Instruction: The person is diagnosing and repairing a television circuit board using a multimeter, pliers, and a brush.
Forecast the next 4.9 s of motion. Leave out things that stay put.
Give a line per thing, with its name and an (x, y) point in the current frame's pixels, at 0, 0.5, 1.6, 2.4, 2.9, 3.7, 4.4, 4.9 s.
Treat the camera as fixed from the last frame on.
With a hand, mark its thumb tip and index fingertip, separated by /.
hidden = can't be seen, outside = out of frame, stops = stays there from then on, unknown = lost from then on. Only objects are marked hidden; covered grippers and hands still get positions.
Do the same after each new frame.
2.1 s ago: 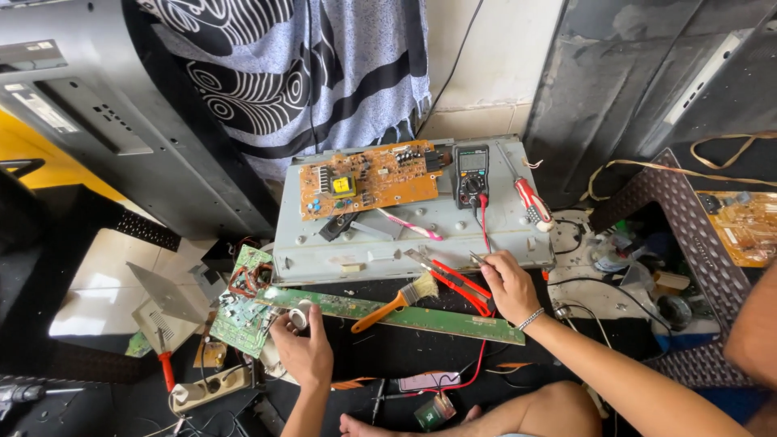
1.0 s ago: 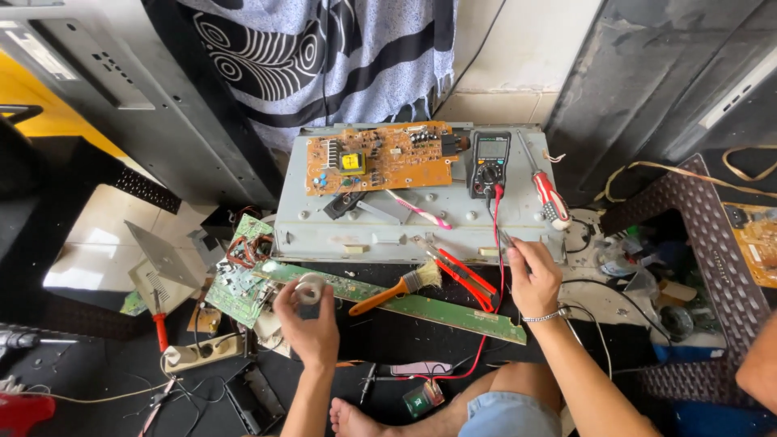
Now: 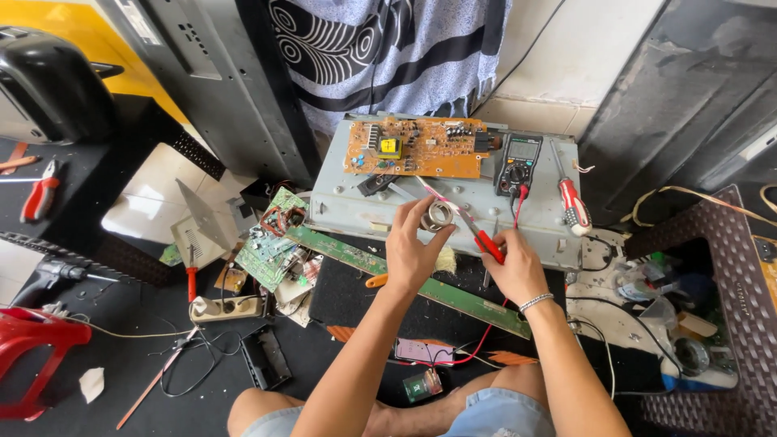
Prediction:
round metal ring-shaped part: (438, 215) (450, 227) (458, 239) (459, 242) (457, 245) (456, 245) (442, 244) (443, 252)
red utility knife: (486, 242) (491, 233) (502, 239) (492, 247) (487, 249) (485, 245) (500, 281) (513, 269)
left hand: (454, 228)/(431, 197) (465, 242)/(446, 210) (473, 256)/(454, 225) (472, 259)/(454, 231) (470, 260)/(454, 233) (469, 260)/(451, 231) (415, 219)/(444, 228) (427, 228)/(444, 246)
right hand: (484, 258)/(495, 242) (487, 236)/(481, 220) (488, 240)/(490, 233) (476, 241)/(480, 236) (471, 242)/(477, 242) (475, 240)/(479, 238) (457, 251)/(456, 248) (459, 242)/(457, 242)

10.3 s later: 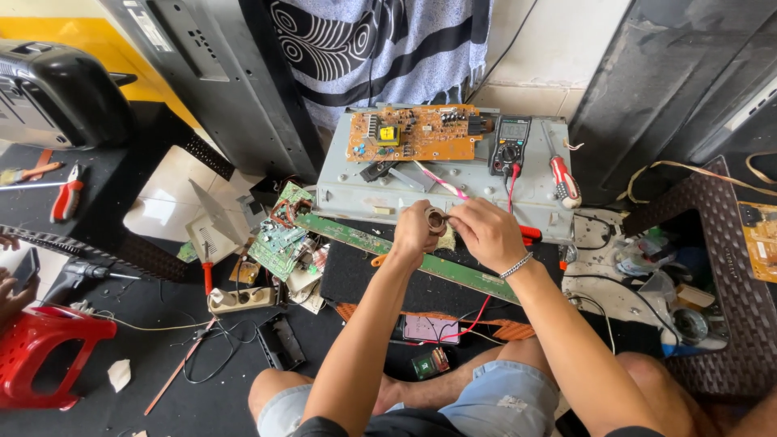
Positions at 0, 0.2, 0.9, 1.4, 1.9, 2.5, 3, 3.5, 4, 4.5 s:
round metal ring-shaped part: (435, 220) (431, 217) (433, 217) (430, 215) (420, 202) (405, 225) (403, 267) stops
red utility knife: (504, 228) (501, 231) (500, 225) (498, 223) (487, 232) (490, 223) (535, 212) (541, 211) (538, 207) (539, 204)
left hand: (426, 199)/(440, 223) (425, 198)/(439, 221) (424, 197)/(440, 218) (421, 193)/(437, 214) (408, 185)/(428, 198) (404, 206)/(406, 211) (406, 261)/(401, 257) (406, 262)/(403, 255) (409, 263)/(402, 257) (416, 274)/(402, 257)
right hand: (450, 214)/(451, 215) (448, 218)/(448, 219) (448, 212)/(447, 212) (447, 210)/(446, 210) (457, 213)/(458, 213) (483, 231)/(496, 219) (524, 222)/(532, 213) (531, 219)/(532, 224) (530, 213)/(530, 222) (531, 211)/(531, 220)

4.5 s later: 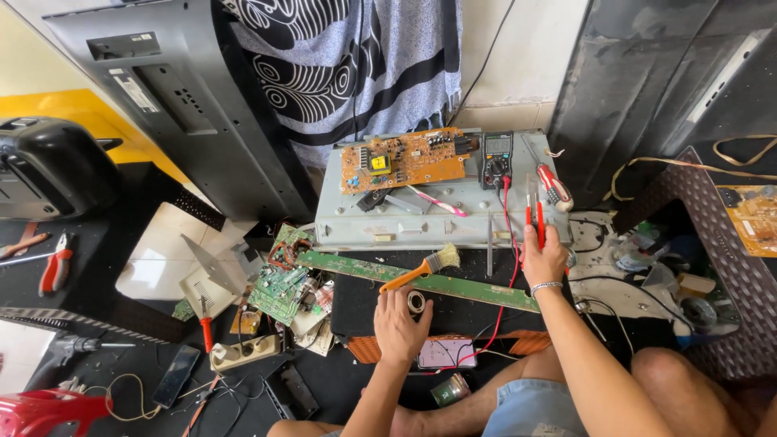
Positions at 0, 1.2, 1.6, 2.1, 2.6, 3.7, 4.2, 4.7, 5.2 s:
round metal ring-shaped part: (415, 302) (431, 268) (428, 268) (445, 274) (449, 277) (448, 281) (440, 282) (390, 237) (406, 241)
left hand: (427, 302)/(411, 287) (448, 272)/(428, 256) (446, 273)/(422, 256) (459, 283)/(442, 258) (460, 291)/(444, 265) (458, 294)/(442, 266) (446, 295)/(440, 266) (405, 247)/(381, 227) (415, 258)/(396, 235)

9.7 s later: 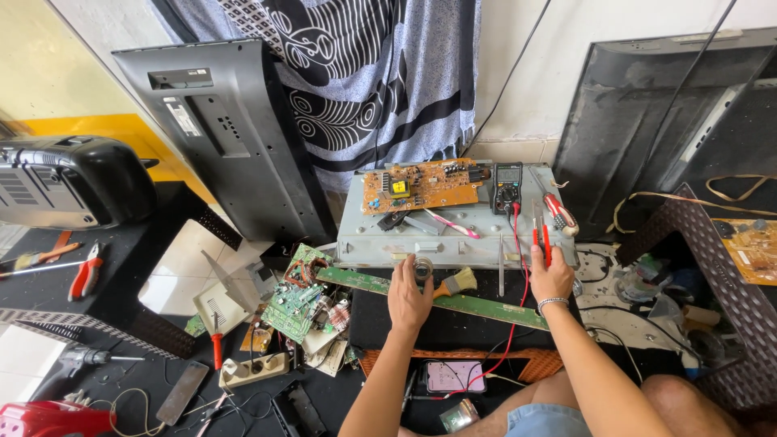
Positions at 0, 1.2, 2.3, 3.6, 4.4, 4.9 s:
left hand: (432, 279)/(414, 255) (430, 278)/(415, 254) (431, 276)/(415, 255) (437, 276)/(425, 283) (440, 277)/(420, 268) (437, 278)/(416, 255)

